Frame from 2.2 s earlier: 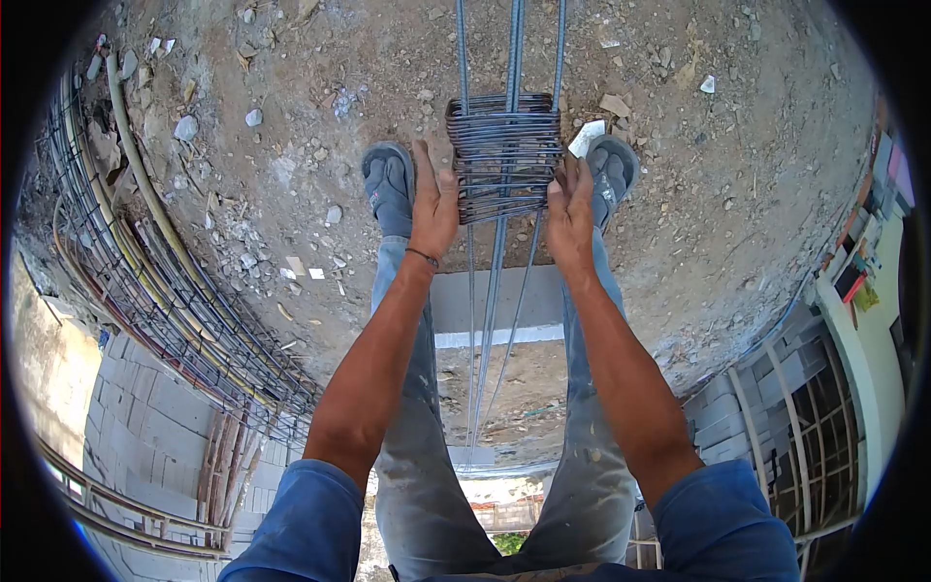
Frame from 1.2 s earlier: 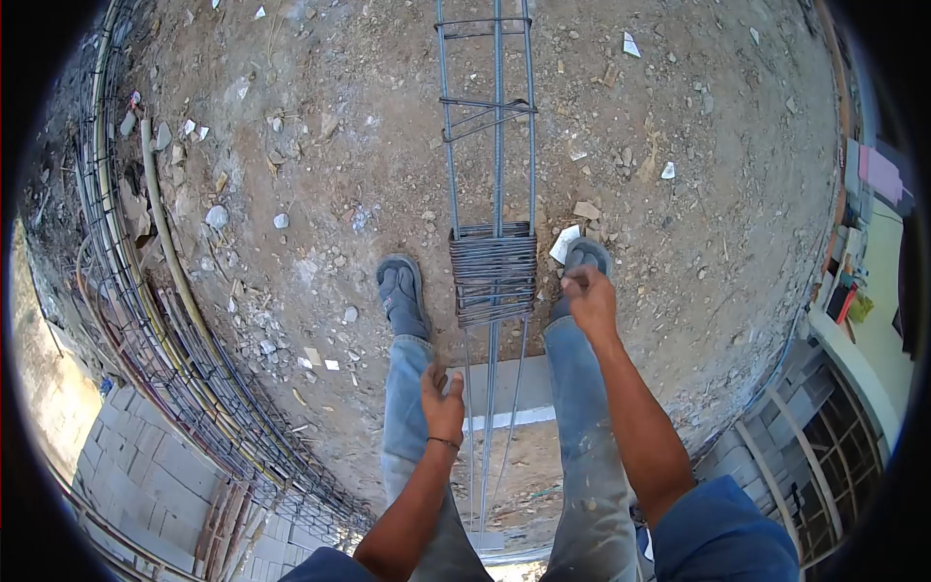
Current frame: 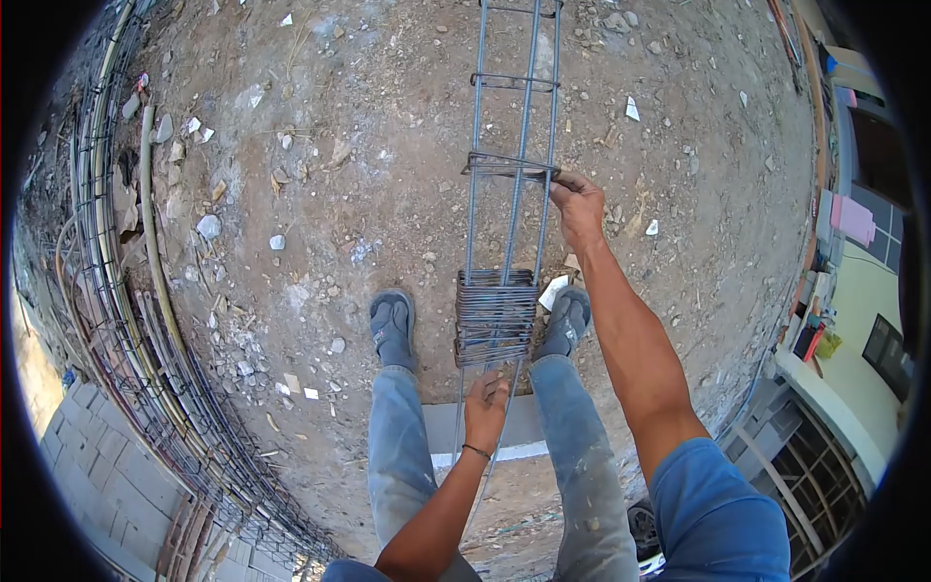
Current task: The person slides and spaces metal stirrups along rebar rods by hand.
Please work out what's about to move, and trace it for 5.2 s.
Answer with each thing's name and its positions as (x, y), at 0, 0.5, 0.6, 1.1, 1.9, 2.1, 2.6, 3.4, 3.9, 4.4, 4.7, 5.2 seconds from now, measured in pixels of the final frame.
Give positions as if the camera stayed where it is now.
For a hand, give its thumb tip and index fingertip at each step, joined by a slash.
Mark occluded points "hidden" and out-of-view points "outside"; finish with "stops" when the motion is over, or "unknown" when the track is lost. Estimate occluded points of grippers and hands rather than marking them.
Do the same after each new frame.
single metal stirrup: (512, 162) (511, 165) (510, 166) (510, 167) (511, 168) (504, 164) (501, 159) (506, 168) (507, 195) stops
single metal stirrup: (511, 170) (509, 172) (509, 173) (508, 174) (509, 182) (502, 178) (499, 170) (504, 185) (505, 204) (501, 206) (498, 234) (497, 275)
right hand: (550, 186)/(551, 174) (554, 179)/(559, 167) (550, 177)/(554, 168) (555, 173)/(556, 166) (559, 173)/(565, 163) (523, 185)/(515, 146) (529, 187)/(499, 150) (501, 182)/(484, 151) (487, 208)/(465, 187) (511, 222)/(504, 205) (507, 242)/(499, 232) (505, 289)/(503, 276)

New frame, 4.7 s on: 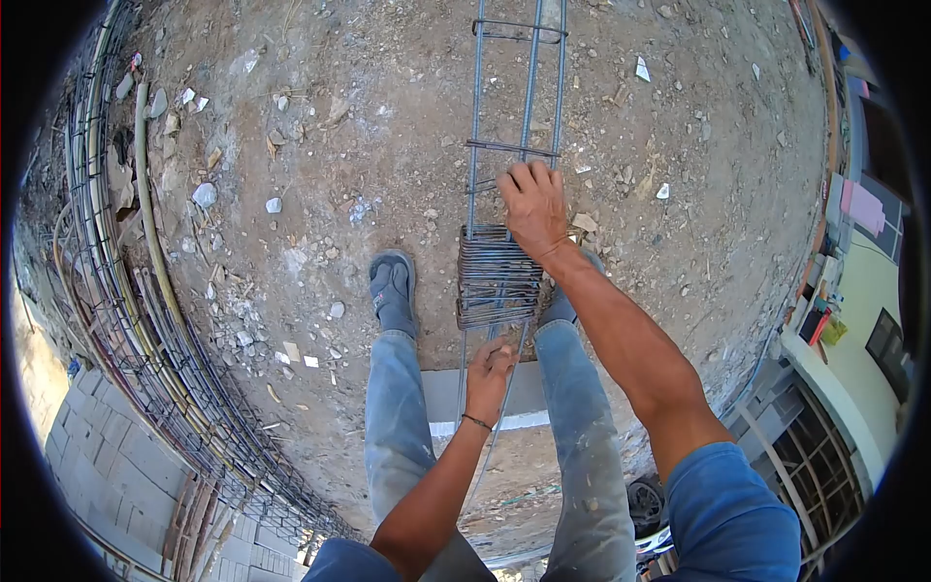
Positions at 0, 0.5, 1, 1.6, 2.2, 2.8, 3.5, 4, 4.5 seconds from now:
stack of metal stirrups: (499, 276) (496, 276) (502, 275) (490, 386) stops
single metal stirrup: (503, 185) (502, 229) hidden hidden hidden hidden hidden hidden hidden
single metal stirrup: hidden hidden hidden (499, 227) (495, 270) stops
left hand: (507, 348)/(507, 339) (497, 345)/(495, 337) (485, 233)/(474, 219) (460, 336)/(431, 317) (472, 272)/(462, 258) (475, 388)/(462, 360) (474, 382)/(466, 345) (474, 286)/(459, 261) (481, 269)/(469, 247)
right hand: (512, 191)/(504, 180) (511, 242)/(509, 228) (528, 242)/(529, 228) (524, 333)/(534, 317) (524, 278)/(524, 265) (509, 380)/(508, 354) (516, 381)/(509, 346) (525, 299)/(534, 267) (525, 285)/(535, 256)

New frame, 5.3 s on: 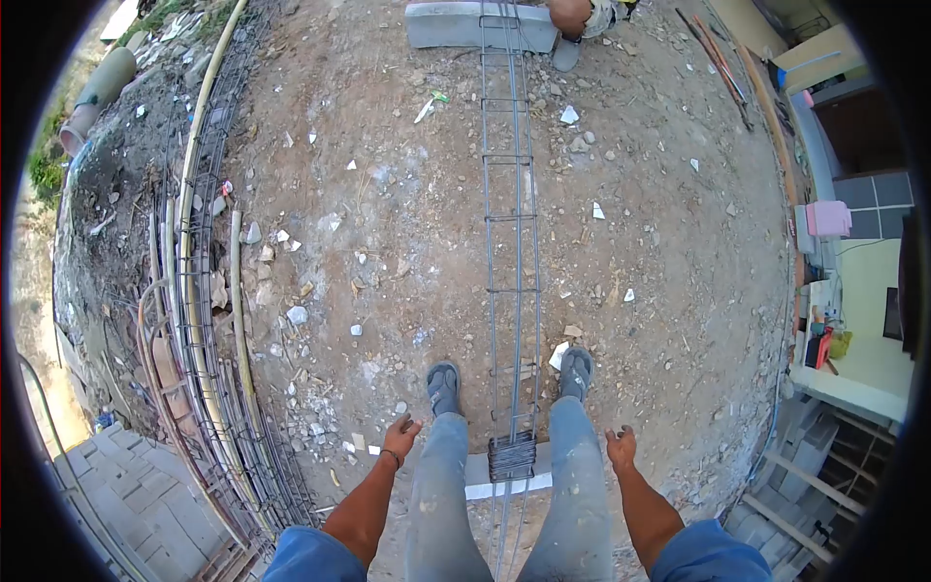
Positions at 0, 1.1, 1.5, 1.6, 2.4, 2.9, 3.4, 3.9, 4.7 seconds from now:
long rebar rods: (515, 386) (515, 386) (515, 386) (515, 386) (515, 386) (515, 386) (507, 492) stops
left hand: (420, 420)/(408, 414) outside outside outside (499, 452)/(497, 444) (499, 510)/(480, 506) (504, 505)/(510, 501) (511, 505)/(514, 505) (512, 511)/(514, 506)
right hand: (604, 430)/(622, 426) (600, 511)/(595, 507) (624, 521)/(619, 519) (613, 520)/(608, 518) (526, 448)/(525, 436) (533, 476)/(536, 474) (532, 477)/(520, 476) (530, 464)/(523, 463) (531, 467)/(526, 465)

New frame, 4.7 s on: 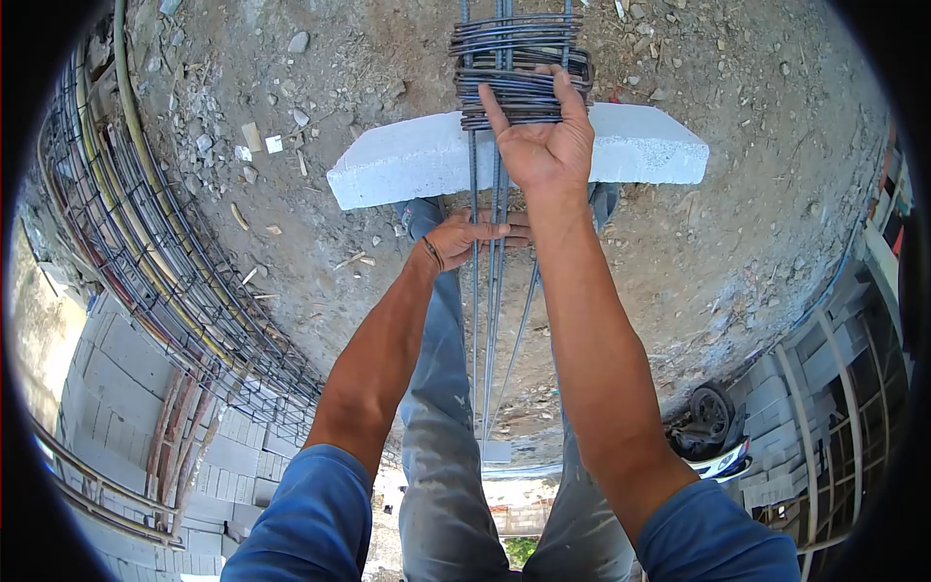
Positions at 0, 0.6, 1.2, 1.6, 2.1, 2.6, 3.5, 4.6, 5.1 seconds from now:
stack of metal stirrups: (521, 92) (500, 201) (500, 223) (494, 235) (494, 235) (494, 235) (496, 239) (503, 233) (505, 239)
long rebar rods: (499, 196) (501, 142) (513, 142) (505, 175) (506, 180) (509, 173) stops
left hand: (512, 230)/(519, 223) (505, 264)/(505, 231) (500, 266)/(497, 243) (490, 288)/(491, 279) (492, 287)/(495, 282) (490, 288)/(492, 283) (501, 200)/(515, 208) (466, 240)/(448, 225) (480, 252)/(419, 222)
right hand: (569, 76)/(551, 73) (555, 204)/(536, 203) (541, 230)/(523, 223) (507, 293)/(506, 285) (508, 295)/(513, 292) (515, 294)/(524, 292) (511, 295)/(515, 291) stops

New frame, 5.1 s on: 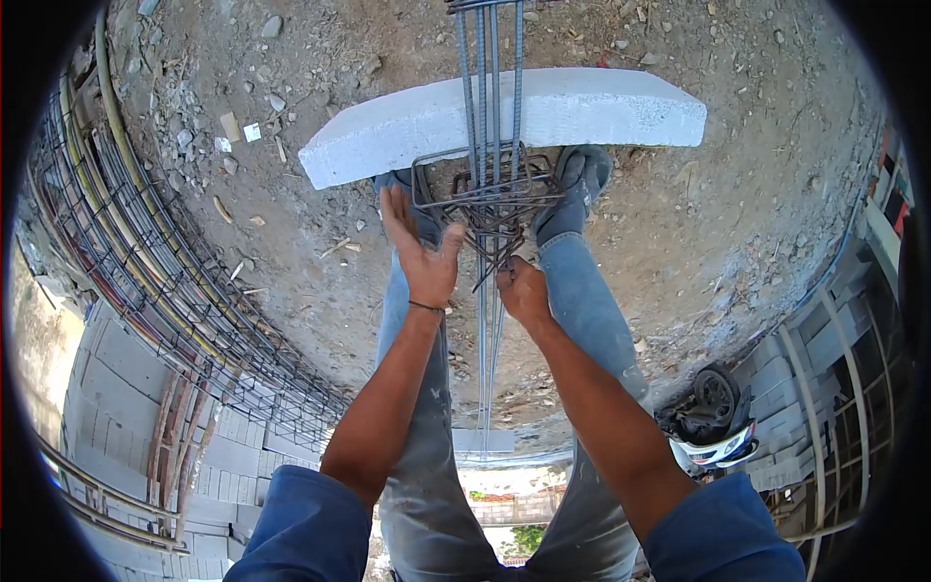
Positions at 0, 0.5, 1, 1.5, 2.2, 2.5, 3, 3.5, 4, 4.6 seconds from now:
left hand: (461, 223)/(394, 194) (436, 208)/(421, 209) (436, 224)/(426, 214) (493, 287)/(458, 257) (499, 269)/(508, 268) (453, 252)/(461, 245) (445, 185)/(456, 167) (423, 188)/(422, 170) (432, 197)/(426, 170) (436, 198)/(436, 183)
right hand: (502, 271)/(507, 272) (501, 278)/(507, 277) (502, 273)/(506, 273) (507, 273)/(505, 271) (581, 187)/(558, 189) (568, 177)/(556, 185) (528, 149)/(516, 156) (515, 179)/(534, 147) (516, 185)/(525, 166) (517, 185)/(525, 166)

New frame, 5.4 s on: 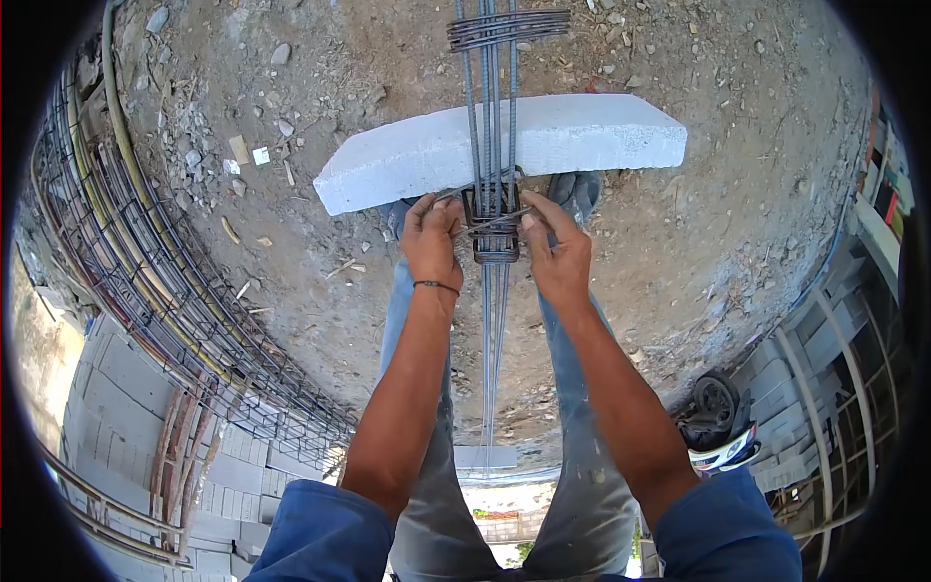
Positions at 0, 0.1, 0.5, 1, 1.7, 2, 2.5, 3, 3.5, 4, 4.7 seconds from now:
stack of metal stirrups: (493, 221) (494, 221) (490, 225) (492, 236) (486, 223) (482, 220) (488, 219) (487, 223) (489, 223) (503, 225) (511, 235)
left hand: (440, 206)/(436, 195) (432, 200)/(433, 195) (430, 193)/(433, 192) (451, 219)/(457, 220) (430, 225)/(431, 222) (445, 219)/(453, 221) (454, 196)/(456, 205) (439, 201)/(441, 194) (463, 178)/(486, 180) (478, 174)/(494, 186) (515, 196)/(562, 204)
right hand: (533, 216)/(532, 204) (535, 207)/(533, 201) (479, 215)/(483, 211) (482, 230)/(483, 221) (533, 250)/(538, 246) (500, 248)/(508, 256) (508, 221)/(503, 235) (540, 223)/(533, 234) (515, 261)/(486, 269) (509, 273)/(485, 276) (511, 289)/(508, 289)

